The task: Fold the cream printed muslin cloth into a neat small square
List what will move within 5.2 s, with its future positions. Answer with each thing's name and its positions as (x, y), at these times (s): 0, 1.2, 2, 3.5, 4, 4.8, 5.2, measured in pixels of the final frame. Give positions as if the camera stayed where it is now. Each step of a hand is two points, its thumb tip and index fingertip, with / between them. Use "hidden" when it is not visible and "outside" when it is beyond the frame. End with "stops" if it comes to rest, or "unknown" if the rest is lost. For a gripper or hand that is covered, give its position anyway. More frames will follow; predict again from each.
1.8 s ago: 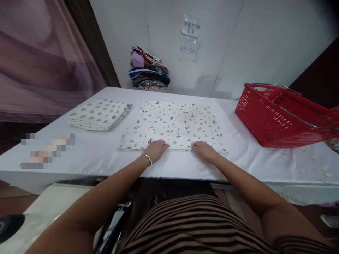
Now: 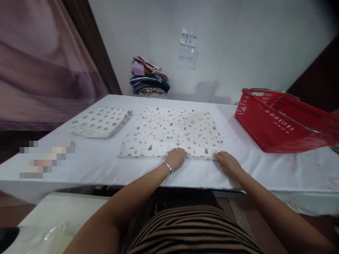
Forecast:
cream printed muslin cloth: (174, 132) (182, 134) (181, 134) (179, 135) stops
left hand: (182, 157)/(184, 156) (142, 155)/(146, 153) (133, 157)/(138, 155) (140, 156)/(141, 158) (137, 158)/(140, 158) (146, 159)/(148, 158) (149, 159)/(150, 159)
right hand: (221, 160)/(214, 157) (188, 157)/(181, 156) (163, 157)/(159, 157) (155, 156)/(156, 156) (154, 160)/(154, 157) (162, 157)/(153, 151) (160, 158)/(156, 155)

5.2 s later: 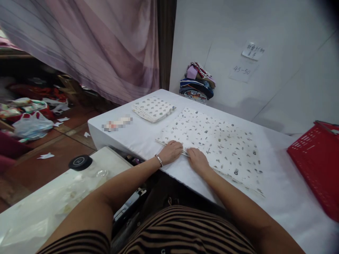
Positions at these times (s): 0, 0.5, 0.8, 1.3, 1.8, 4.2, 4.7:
cream printed muslin cloth: (213, 144) (216, 145) (216, 144) (218, 144) (214, 145) (208, 139) (211, 141)
left hand: (181, 153)/(182, 153) (180, 152)/(183, 152) (179, 151)/(181, 150) (166, 142)/(169, 142) (159, 140)/(162, 140) (158, 132)/(155, 132) (158, 134)/(155, 132)
right hand: (190, 157)/(187, 152) (189, 157)/(187, 156) (185, 155)/(183, 154) (181, 151)/(178, 150) (177, 150)/(174, 148) (244, 189)/(242, 178) (238, 183)/(233, 176)

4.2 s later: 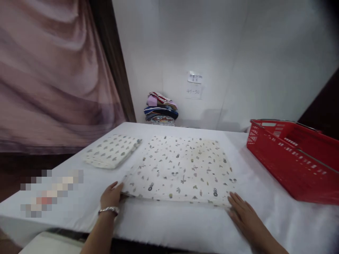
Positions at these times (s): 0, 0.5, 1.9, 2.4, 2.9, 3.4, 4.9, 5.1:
cream printed muslin cloth: (181, 167) (184, 168) (177, 168) (178, 166) (183, 166) (181, 166) (184, 152) (184, 151)
left hand: (121, 182)/(118, 183) (121, 185)/(118, 182) (119, 192)/(120, 186) (123, 180)/(123, 183) (142, 154)/(143, 155) (148, 149)/(146, 155) (145, 153)/(145, 156) (146, 152)/(144, 156)
right hand: (230, 212)/(225, 197) (223, 206)/(217, 198) (139, 167)/(139, 162) (145, 156)/(147, 151) (148, 156)/(151, 151) (148, 155)/(150, 150) (155, 137)/(154, 137) (153, 141)/(152, 140)

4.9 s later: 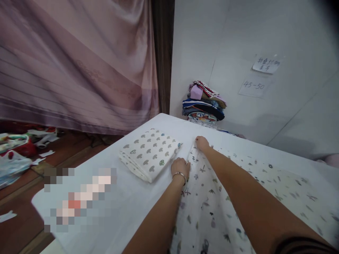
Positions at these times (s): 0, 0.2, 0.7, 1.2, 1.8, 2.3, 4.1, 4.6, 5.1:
cream printed muslin cloth: (249, 183) (254, 185) (249, 204) (241, 211) (242, 208) (255, 217) (259, 223) (257, 218) (258, 219)
left hand: (188, 163)/(186, 166) (188, 162)/(185, 166) (189, 161)/(185, 164) (207, 188)/(199, 172) (207, 186)/(199, 169) (205, 224)/(203, 200) (202, 244)/(202, 218) (194, 240)/(199, 223) (199, 246)/(201, 223)
right hand: (198, 141)/(195, 140) (198, 148)/(194, 144) (210, 184)/(208, 171) (273, 221)/(269, 203) outside outside outside outside outside

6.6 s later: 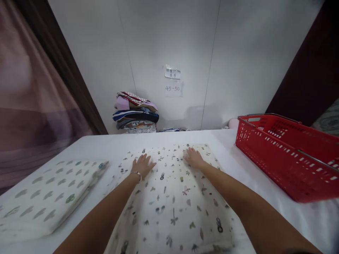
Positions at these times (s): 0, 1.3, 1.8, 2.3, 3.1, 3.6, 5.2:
cream printed muslin cloth: (171, 189) (171, 183) (172, 187) (170, 192) (171, 200) (161, 208) (167, 174)
left hand: (155, 163)/(150, 157) (140, 153)/(134, 151) (137, 155)/(130, 152) (124, 181)/(119, 173) outside outside outside
right hand: (184, 156)/(187, 150) (189, 149)/(192, 144) (198, 149)/(201, 145) (209, 165)/(211, 158) (208, 191)/(206, 179) (171, 199)/(170, 186) (112, 179)/(115, 166)

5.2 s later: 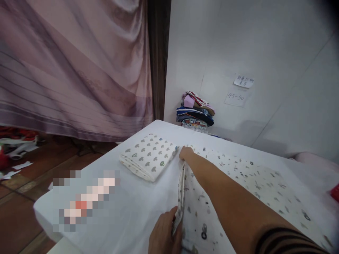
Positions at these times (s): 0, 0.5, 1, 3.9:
cream printed muslin cloth: (244, 181) (248, 182) (248, 182) (281, 213)
left hand: (178, 223)/(177, 209) (177, 223)/(177, 209) (177, 224)/(176, 210) outside

